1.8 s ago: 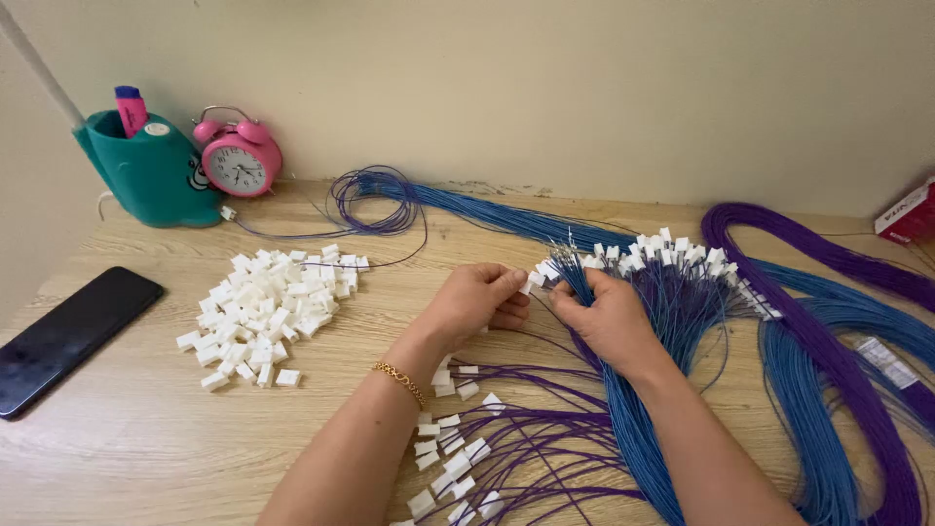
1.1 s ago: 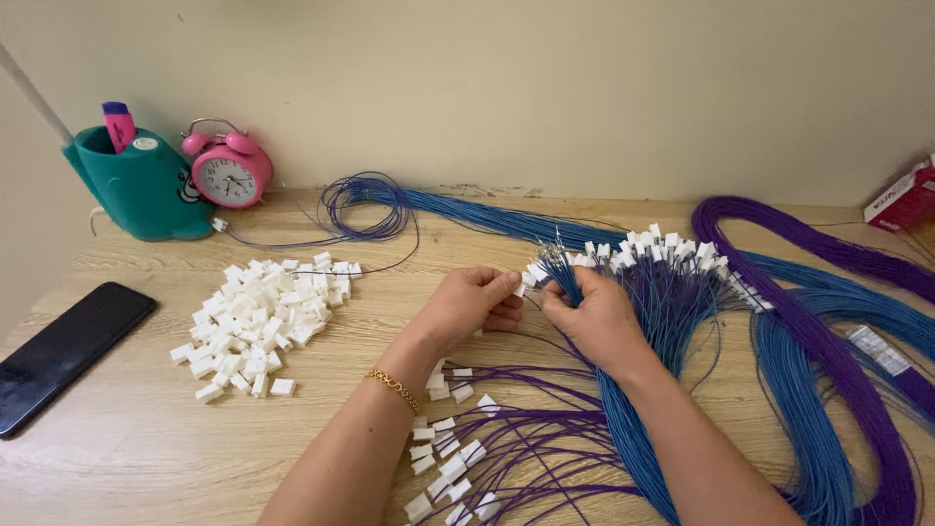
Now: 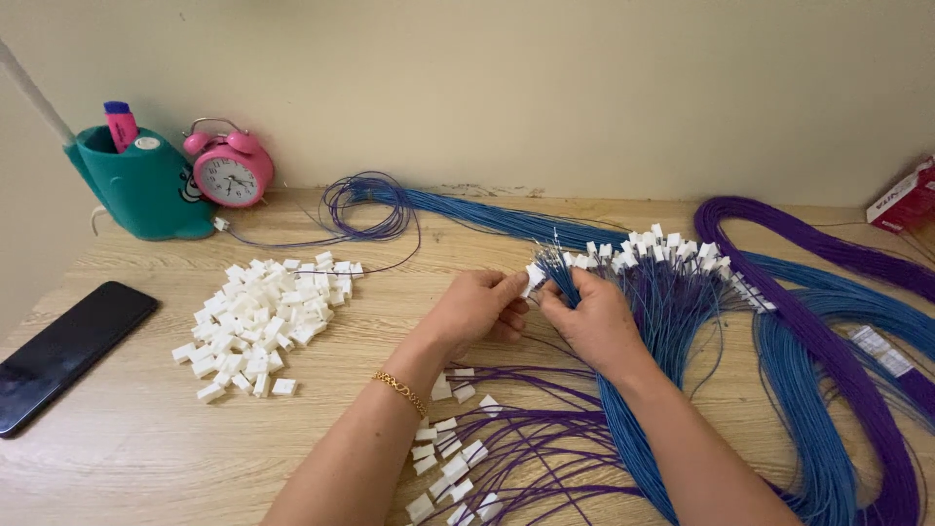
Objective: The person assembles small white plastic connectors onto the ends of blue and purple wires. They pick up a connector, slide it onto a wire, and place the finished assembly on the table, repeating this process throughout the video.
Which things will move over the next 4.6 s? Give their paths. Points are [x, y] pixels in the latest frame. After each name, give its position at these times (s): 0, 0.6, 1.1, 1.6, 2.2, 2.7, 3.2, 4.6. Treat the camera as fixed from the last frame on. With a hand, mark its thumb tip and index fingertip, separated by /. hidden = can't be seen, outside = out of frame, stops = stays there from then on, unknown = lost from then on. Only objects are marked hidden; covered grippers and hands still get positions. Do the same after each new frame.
white connector on purple wire: [477, 331] [477, 331] [477, 331] [477, 331] [487, 307] [509, 282] [508, 282] [520, 289]
left hand: [526, 273]/[526, 297] [529, 270]/[519, 262] [527, 258]/[529, 259] [521, 282]/[520, 275] [483, 314]/[487, 304] [511, 289]/[514, 273] [505, 285]/[512, 271] [519, 291]/[520, 278]
right hand: [544, 301]/[549, 301] [563, 281]/[562, 290] [540, 291]/[551, 309] [552, 285]/[558, 294] [549, 290]/[556, 300] [541, 290]/[546, 289] stops

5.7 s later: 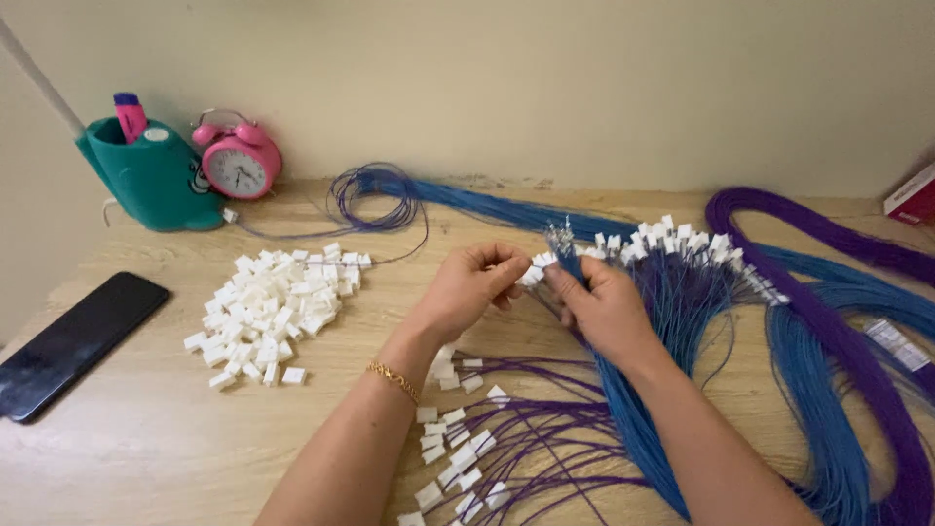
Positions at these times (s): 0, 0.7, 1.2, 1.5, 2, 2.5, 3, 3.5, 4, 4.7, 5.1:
white connector on purple wire: [527, 278] [509, 280] [508, 281] hidden hidden hidden hidden hidden hidden hidden hidden
white connector on purple wire: [444, 352] [444, 352] [486, 307] [510, 281] [507, 281] [509, 281] [514, 282] [519, 285] [511, 283] stops
left hand: [527, 264]/[527, 263] [459, 358]/[454, 331] [485, 293]/[487, 291] [505, 277]/[509, 273] [508, 263]/[510, 268] [507, 263]/[510, 272] [518, 265]/[519, 271] [524, 268]/[526, 272] [510, 261]/[510, 253] [513, 264]/[511, 262] [462, 325]/[469, 308]
right hand: [548, 269]/[558, 299] [550, 280]/[556, 289] [555, 278]/[560, 285] [543, 289]/[549, 285] [548, 292]/[551, 287] [543, 288]/[552, 288] [545, 290]/[553, 291] [535, 290]/[542, 291] [541, 279]/[568, 297] [548, 276]/[552, 294] [538, 284]/[547, 298]

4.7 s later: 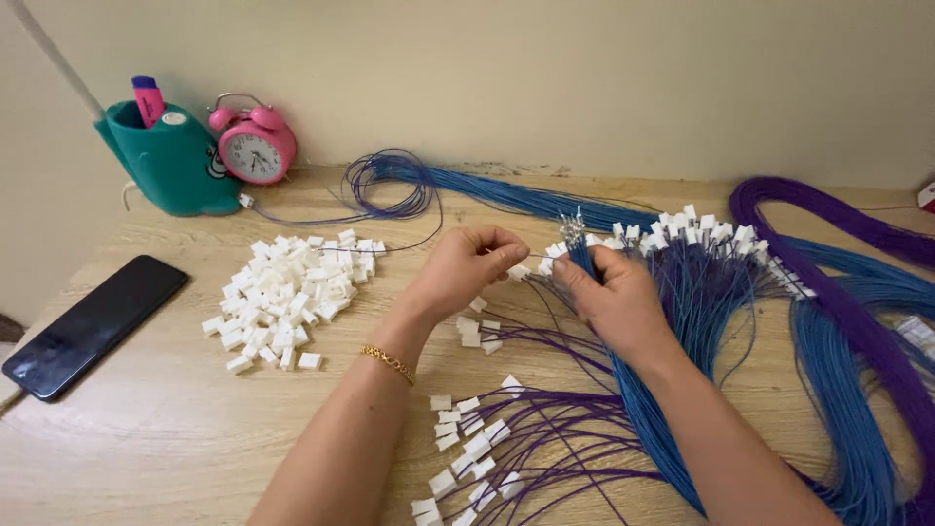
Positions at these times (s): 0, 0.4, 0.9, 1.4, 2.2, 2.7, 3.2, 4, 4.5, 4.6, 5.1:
bundle of blue wires: [631, 392] [635, 397] [636, 400] [636, 402] [636, 403] [636, 405] [633, 406] [625, 395] [629, 410] stops
white connector on purple wire: [478, 304] [478, 303] [503, 272] [509, 266] [511, 266] [518, 270] [524, 269] [505, 269] [493, 290] [493, 289] hidden
left hand: [526, 254]/[524, 251] [473, 315]/[480, 298] [503, 286]/[505, 265] [508, 276]/[510, 255] [511, 277]/[509, 255] [520, 281]/[517, 259] [527, 279]/[524, 257] [497, 279]/[506, 261] [494, 316]/[494, 305] stops
right hand: [561, 266]/[566, 284] [551, 274]/[560, 289] [547, 269]/[554, 282] [550, 282]/[555, 286] [555, 283]/[560, 291] [550, 279]/[553, 282] [556, 274]/[558, 289] [547, 266]/[557, 302] [533, 292]/[541, 301] [533, 292]/[540, 300] [537, 299]/[542, 307]

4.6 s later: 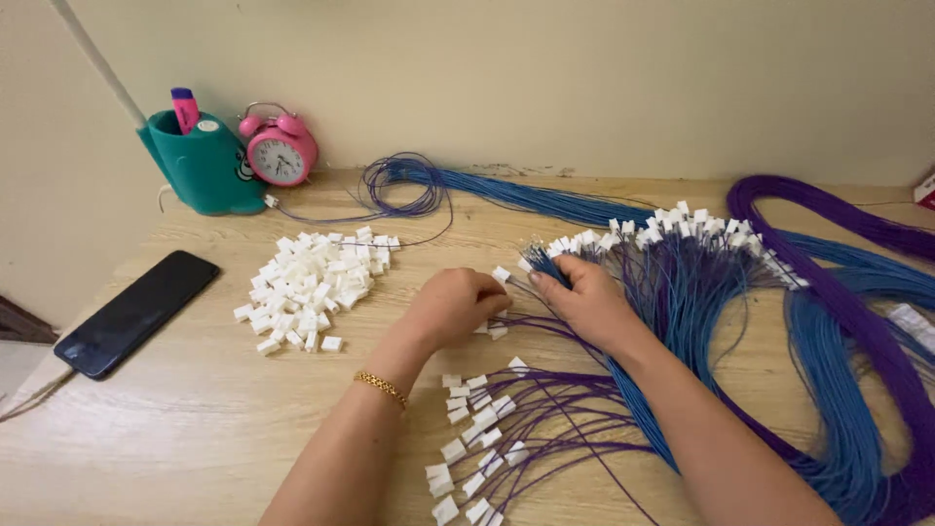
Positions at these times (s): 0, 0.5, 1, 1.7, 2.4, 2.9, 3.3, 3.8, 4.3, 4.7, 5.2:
left hand: [506, 302]/[506, 296] [504, 303]/[508, 292] [513, 284]/[517, 272] [508, 286]/[514, 273] [510, 284]/[513, 268] [509, 283]/[516, 273] stops

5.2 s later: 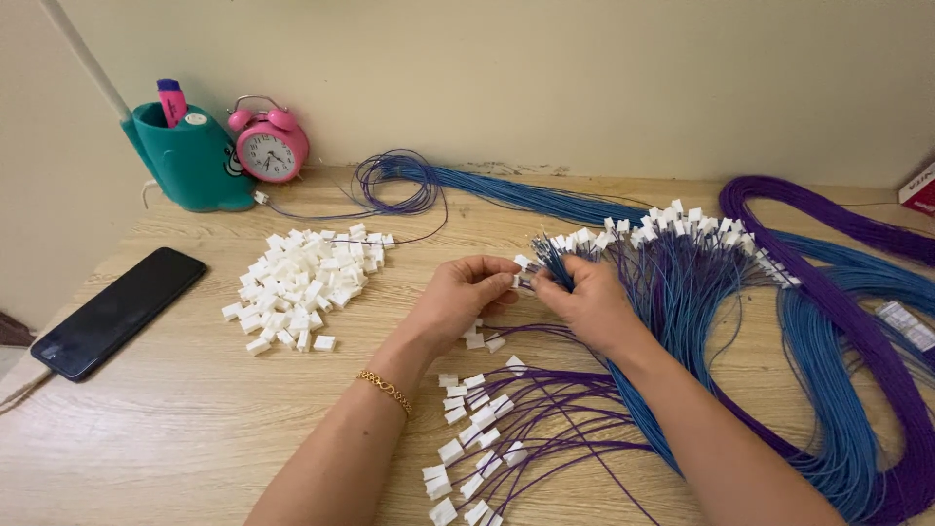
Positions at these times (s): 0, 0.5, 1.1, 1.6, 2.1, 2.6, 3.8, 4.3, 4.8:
white connector on purple wire: hidden hidden hidden [469, 322] [469, 322] [474, 318] [499, 281] [504, 281] [516, 282]
left hand: [511, 279]/[516, 268] [506, 280]/[510, 269] [523, 267]/[520, 261] [507, 280]/[507, 273] [465, 347]/[476, 319] [472, 306]/[483, 303] [497, 266]/[513, 282] [501, 267]/[514, 280] [512, 270]/[522, 278]

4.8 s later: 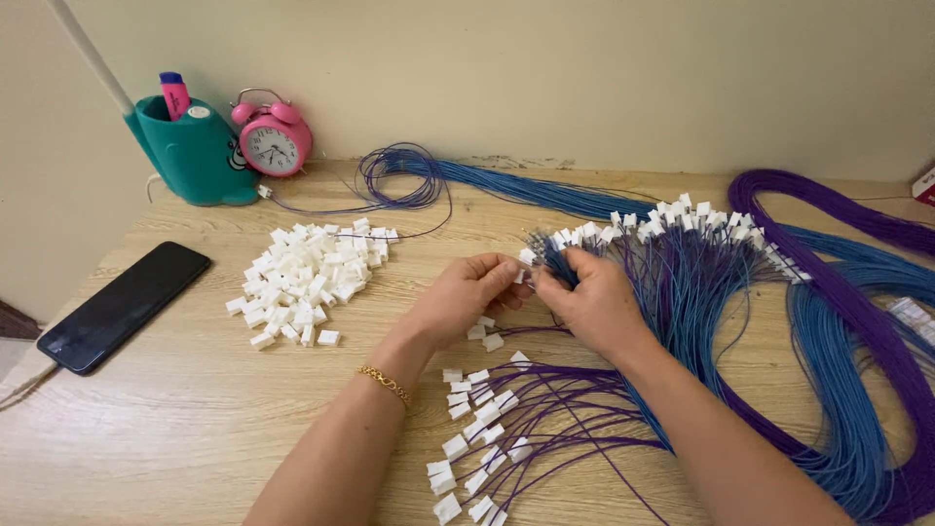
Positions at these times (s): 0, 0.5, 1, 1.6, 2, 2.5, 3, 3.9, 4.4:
bundle of blue wires: [640, 397] [628, 376] [629, 382] [630, 379] [637, 385] stops
white connector on purple wire: [519, 275] [507, 279] [508, 292] [507, 280] [505, 282] [506, 280] hidden hidden hidden
white connector on purple wire: [476, 332] [476, 332] [476, 332] [476, 332] [476, 332] [485, 306] [487, 306] [504, 279] [507, 276]
left hand: [515, 263]/[525, 271] [508, 253]/[506, 249] [529, 261]/[528, 254] [524, 255]/[524, 249] [492, 321]/[490, 306] [492, 293]/[493, 292] [491, 292]/[503, 291] [498, 272]/[507, 269] [496, 263]/[501, 260]
right hand: [536, 278]/[546, 285] [554, 263]/[557, 276] [532, 277]/[536, 277] [534, 266]/[537, 283] [533, 277]/[538, 288] stops

